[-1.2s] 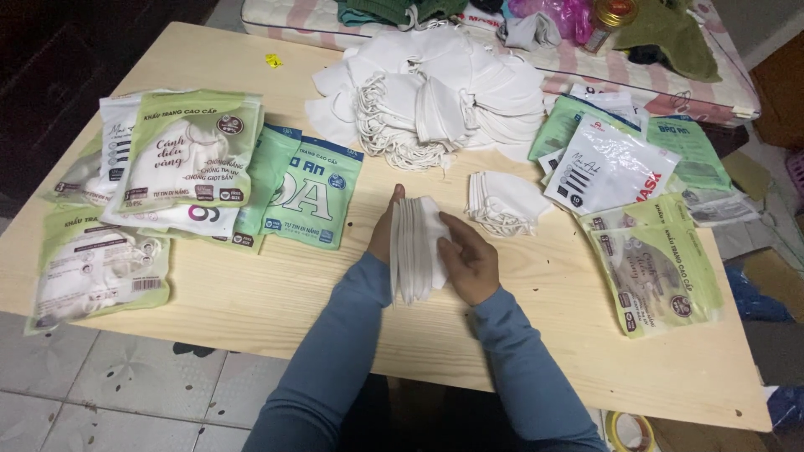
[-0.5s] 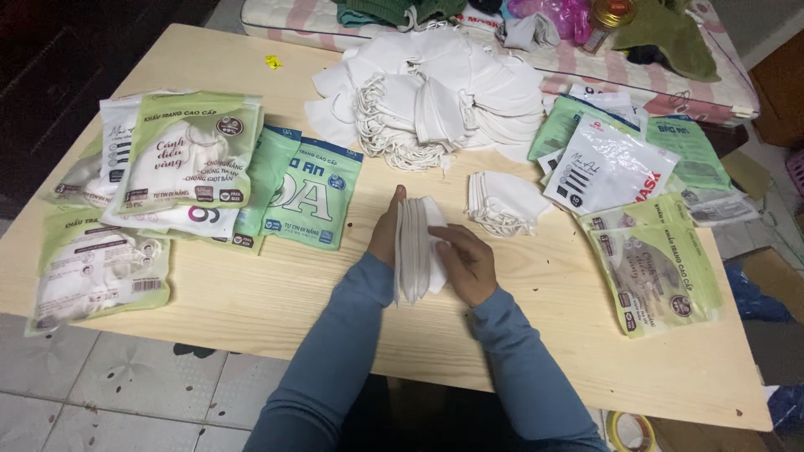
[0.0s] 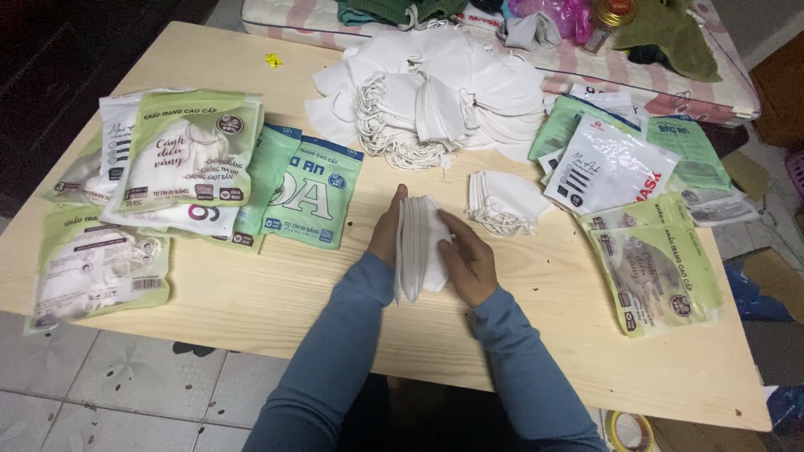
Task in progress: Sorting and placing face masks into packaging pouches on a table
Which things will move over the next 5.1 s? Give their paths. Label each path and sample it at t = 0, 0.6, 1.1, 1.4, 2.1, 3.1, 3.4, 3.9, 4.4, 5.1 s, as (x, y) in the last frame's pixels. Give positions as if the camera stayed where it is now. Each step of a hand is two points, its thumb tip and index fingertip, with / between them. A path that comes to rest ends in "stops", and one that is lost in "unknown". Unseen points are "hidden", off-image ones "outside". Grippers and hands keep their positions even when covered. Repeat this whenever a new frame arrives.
stack of white folded face masks: (421, 246) (422, 246) (423, 250) (423, 251) (425, 253) (426, 254) (428, 254) (434, 248) (469, 230) (415, 233)
left hand: (400, 191)/(421, 213) (406, 188)/(428, 210) (410, 188)/(422, 208) (411, 186)/(424, 206) (415, 189)/(423, 207) (413, 190)/(421, 206) (416, 185)/(424, 203) (418, 188)/(399, 187) (452, 245)/(447, 229) (424, 259)/(423, 243)
right hand: (444, 241)/(443, 211) (441, 243)/(446, 211) (437, 246)/(437, 224) (440, 244)/(436, 224) (444, 245)/(438, 225) (447, 240)/(444, 212) (439, 245)/(445, 211) (444, 237)/(461, 203) (491, 245)/(520, 216) (599, 300)/(631, 286)

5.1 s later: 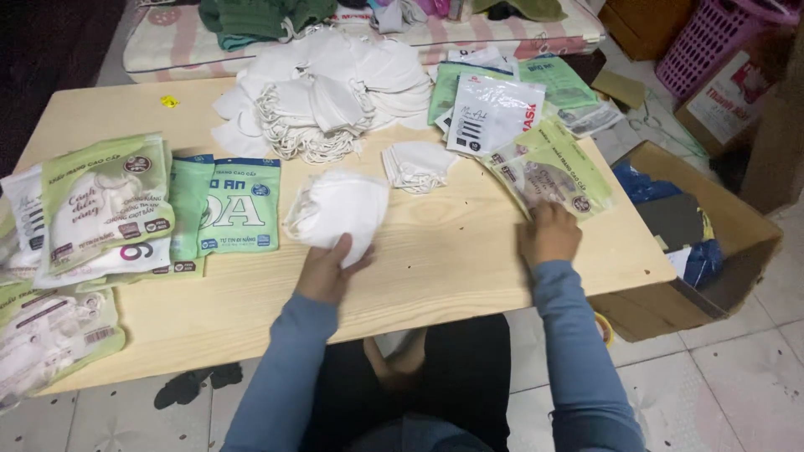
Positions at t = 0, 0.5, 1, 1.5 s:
stack of white folded face masks: (339, 213) (250, 252) (254, 276) (436, 280)
light green mask packaging pouch: (546, 178) (530, 204) (363, 255) (356, 253)
left hand: (353, 233)/(351, 222) (272, 272)/(273, 264) (263, 298)/(268, 283) (397, 303)/(385, 281)
right hand: (520, 225)/(539, 205) (496, 217)/(498, 213) (355, 244)/(340, 241) (451, 287)/(446, 262)

